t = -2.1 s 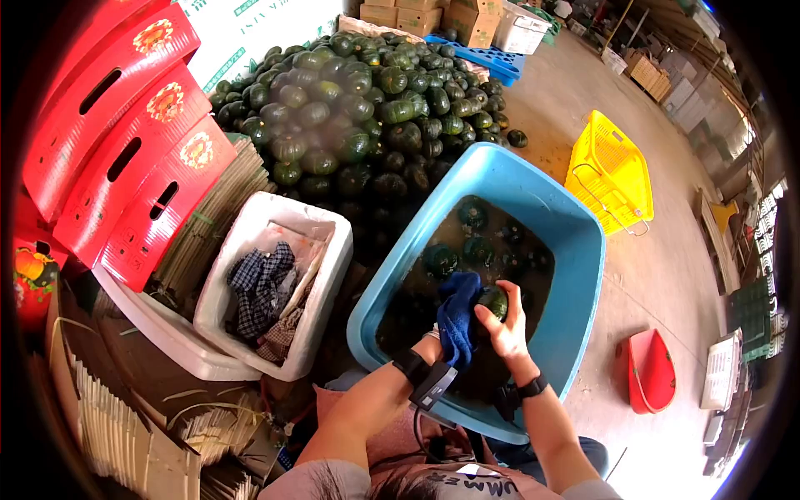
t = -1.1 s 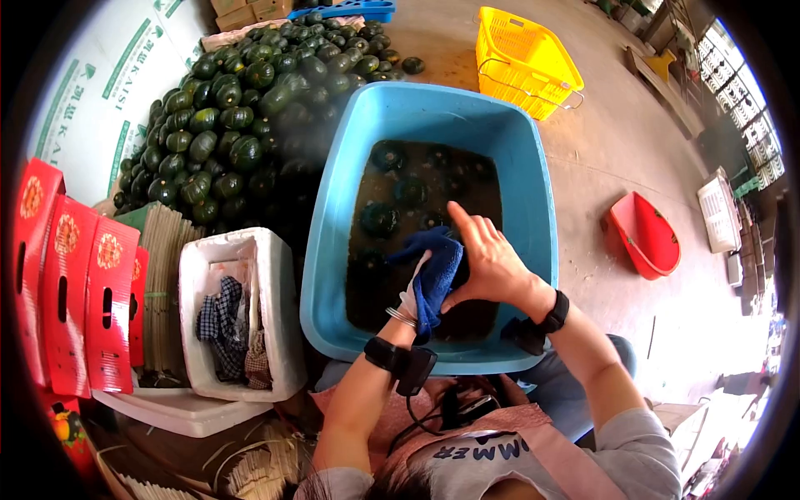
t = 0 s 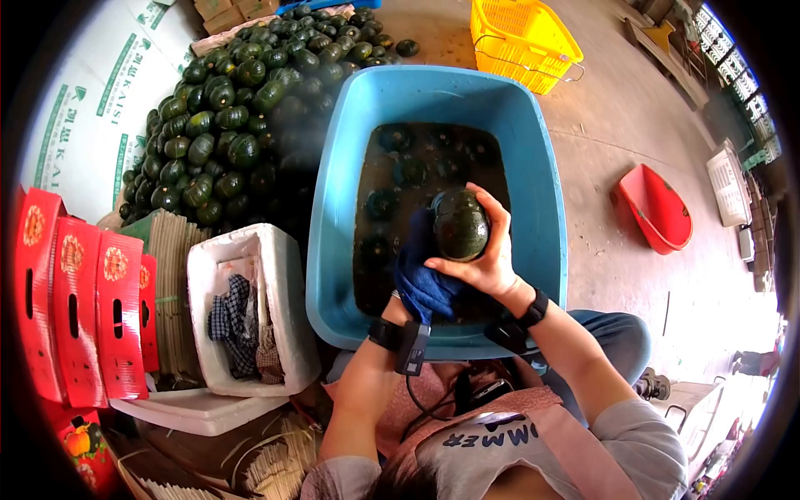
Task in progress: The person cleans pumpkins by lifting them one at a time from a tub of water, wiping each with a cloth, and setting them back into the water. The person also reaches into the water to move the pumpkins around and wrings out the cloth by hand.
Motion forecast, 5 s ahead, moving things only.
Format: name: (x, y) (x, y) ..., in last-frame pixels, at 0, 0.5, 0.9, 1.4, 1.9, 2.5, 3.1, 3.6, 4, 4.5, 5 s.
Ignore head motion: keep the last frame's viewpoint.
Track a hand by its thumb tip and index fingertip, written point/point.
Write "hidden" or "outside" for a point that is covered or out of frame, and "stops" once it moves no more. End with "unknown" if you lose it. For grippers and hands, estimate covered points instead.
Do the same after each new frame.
blue cloth: (422, 275) (411, 246) (421, 261) (401, 261) (395, 250) (406, 246) (449, 247) (434, 262) (431, 261) (427, 246) (407, 256)
dark green pumpkin: (459, 225) (457, 244) (436, 128) hidden hidden hidden hidden hidden hidden hidden hidden
dark green pumpkin: hidden hidden (415, 209) (419, 216) (422, 242) (439, 230) (464, 229) (504, 264) hidden hidden hidden
dark green pumpkin: hidden hidden hidden hidden hidden hidden hidden hidden hidden (453, 225) (429, 212)
left hand: (464, 246)/(444, 208) (435, 224)/(450, 228) (429, 230)/(443, 238) (432, 252)/(432, 253) (431, 224)/(424, 231) (455, 244)/(443, 212) (418, 224)/(450, 217) (462, 260)/(467, 237) (445, 248)/(443, 237) (445, 242)/(435, 229) (437, 226)/(424, 219)
right hand: (432, 267)/(474, 193) (450, 261)/(468, 214) (475, 120)/(453, 123) (411, 236)/(408, 206) (406, 243)/(410, 222) (431, 246)/(420, 178) (452, 244)/(451, 194) (498, 245)/(491, 238) (441, 182)/(459, 137) (443, 221)/(438, 215) (414, 229)/(428, 187)

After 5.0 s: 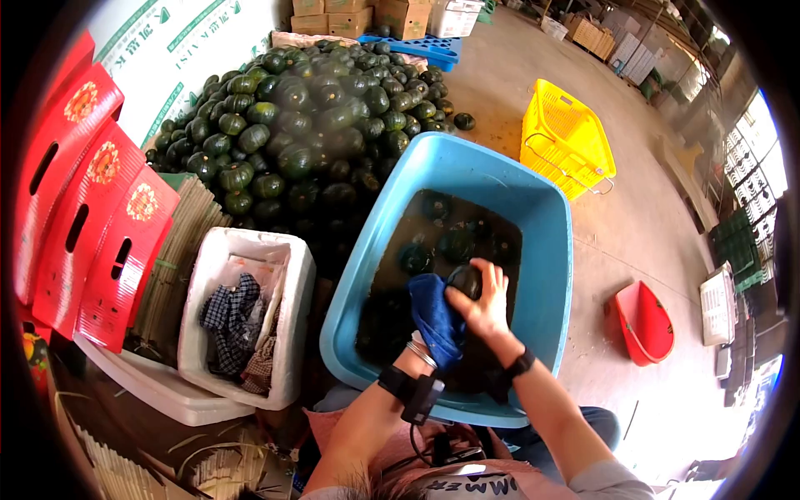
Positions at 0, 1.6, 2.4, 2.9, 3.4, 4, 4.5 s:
blue cloth: (435, 316) (450, 318) (443, 308) (443, 307) (454, 309) (459, 304) (453, 295)
dark green pumpkin: (466, 284) (482, 292) (477, 303) (482, 300) (471, 335) (469, 341) (481, 324)
left hand: (470, 298)/(459, 288) (459, 284)/(479, 279) (446, 271)/(474, 276) (443, 275)/(465, 276) (473, 297)/(489, 305) (468, 298)/(479, 304) (464, 294)/(462, 294)
right hand: (449, 295)/(471, 262) (455, 306)/(496, 264) (469, 334)/(458, 312) (479, 316)/(485, 293) (489, 359)/(484, 313) (469, 367)/(483, 311) (481, 342)/(490, 300)

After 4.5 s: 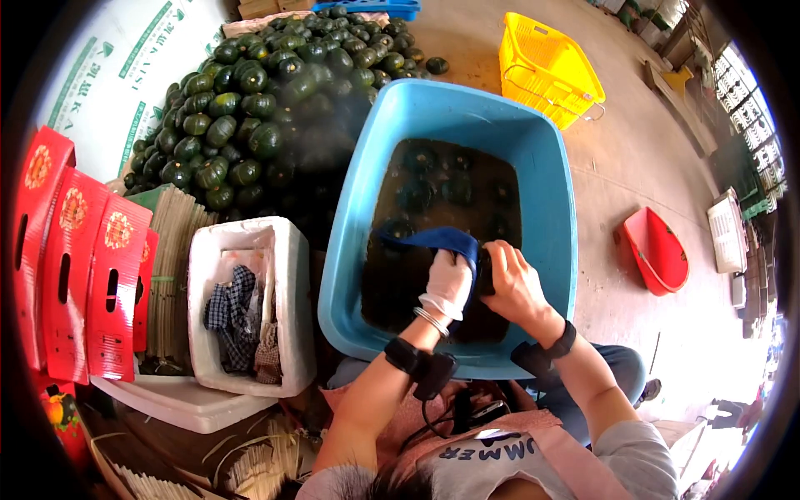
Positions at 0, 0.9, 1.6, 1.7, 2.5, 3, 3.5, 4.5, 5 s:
blue cloth: (448, 245) (446, 269) (435, 255) (419, 254) (442, 263) (436, 239) (434, 269) (430, 247) (455, 273)
dark green pumpkin: (482, 271) (326, 1) hidden hidden hidden hidden hidden hidden hidden
dark green pumpkin: (499, 229) (499, 229) (453, 230) (445, 249) (466, 230) (481, 236) (469, 242) (467, 257) (499, 280)
left hand: (459, 242)/(457, 241) (460, 284)/(462, 250) (425, 232)/(438, 221) (401, 215)/(448, 218) (447, 222)/(467, 214) (453, 234)/(463, 223) (438, 227)/(462, 217) (467, 246)/(468, 224) (425, 256)/(458, 243)
right hand: (486, 291)/(487, 244) (454, 134)/(459, 125) (450, 226)/(443, 207) (437, 248)/(437, 213) (475, 254)/(493, 176) (473, 268)/(481, 192) (440, 274)/(483, 216) (460, 281)/(484, 223) (490, 250)/(493, 246)

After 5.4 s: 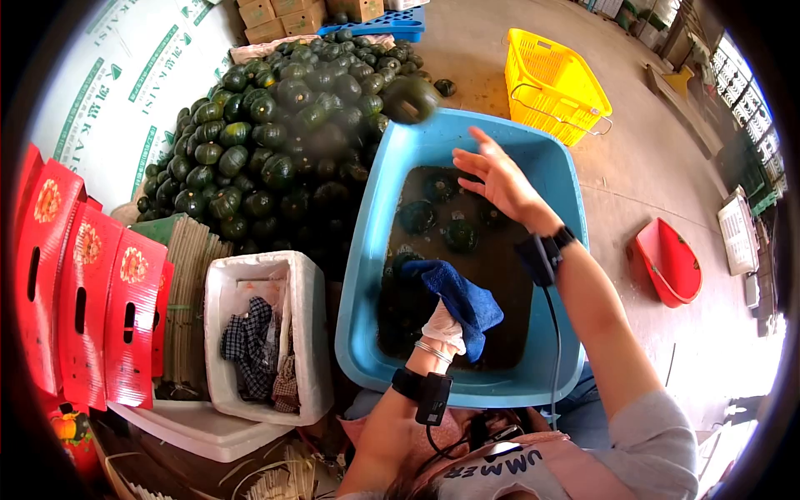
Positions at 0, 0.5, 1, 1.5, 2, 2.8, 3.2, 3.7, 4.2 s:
blue cloth: (460, 300) (453, 293) (454, 291) (454, 294) (462, 270) (442, 280) (456, 305) (466, 284) (466, 270)
dark green pumpkin: (459, 235) (466, 249) (476, 264) (473, 288) (499, 277) (501, 300) (492, 289) (497, 276) (498, 297)
left hand: (444, 281)/(465, 275) (449, 280)/(461, 276) (435, 251)/(468, 249) (441, 257)/(463, 250) (484, 265)/(473, 248) (472, 277)/(480, 255) (455, 262)/(474, 257) (456, 254)/(478, 248) (451, 262)/(472, 249)
right hand: (485, 144)/(464, 136) (449, 271)/(457, 233) (465, 275)/(476, 236) (473, 309)/(460, 249) (493, 274)/(512, 248) (494, 318)/(501, 252) (501, 279)/(499, 244) (499, 286)/(512, 239) (482, 316)/(504, 257)

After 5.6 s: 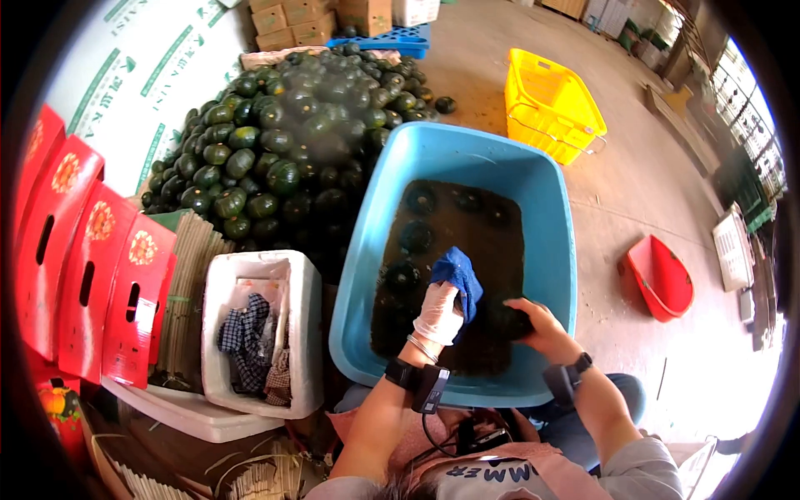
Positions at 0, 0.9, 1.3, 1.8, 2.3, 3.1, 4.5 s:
blue cloth: (459, 279) (406, 273) (423, 277) (462, 299) (446, 286) (450, 284) (431, 273)
dark green pumpkin: (416, 236) (416, 236) (441, 245) (487, 277) (478, 272) (498, 270) (472, 264)
left hand: (457, 269)/(459, 271) (420, 293)/(413, 276) (440, 297)/(440, 276) (486, 326)/(485, 292) (432, 263)/(467, 258) (443, 266)/(466, 263) (457, 265)/(454, 257)
right hand: (512, 297)/(507, 295) (408, 247)/(410, 209) (426, 260)/(425, 245) (487, 267)/(480, 250) (460, 276)/(482, 242) (469, 280)/(507, 241) (480, 283)/(487, 272)

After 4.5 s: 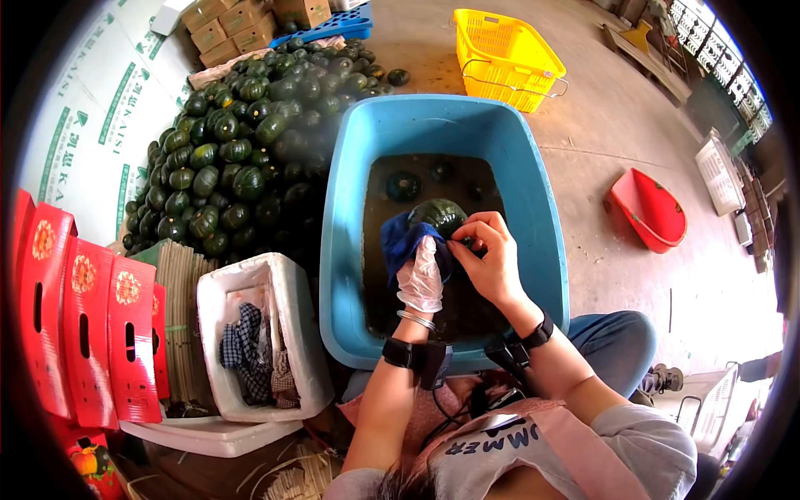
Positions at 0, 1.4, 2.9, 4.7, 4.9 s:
blue cloth: (402, 244) (414, 254) (411, 225) (408, 267) (402, 263)
dark green pumpkin: (439, 225) (424, 226) (450, 266) (426, 244) (422, 240)
left hand: (426, 230)/(423, 223) (386, 224)/(409, 219) (425, 231)/(440, 222) (374, 234)/(411, 216) (369, 236)/(408, 214)
right hand: (454, 244)/(458, 231) (465, 220)/(469, 208) (440, 275)/(457, 231) (424, 260)/(418, 215) (419, 258)/(416, 207)

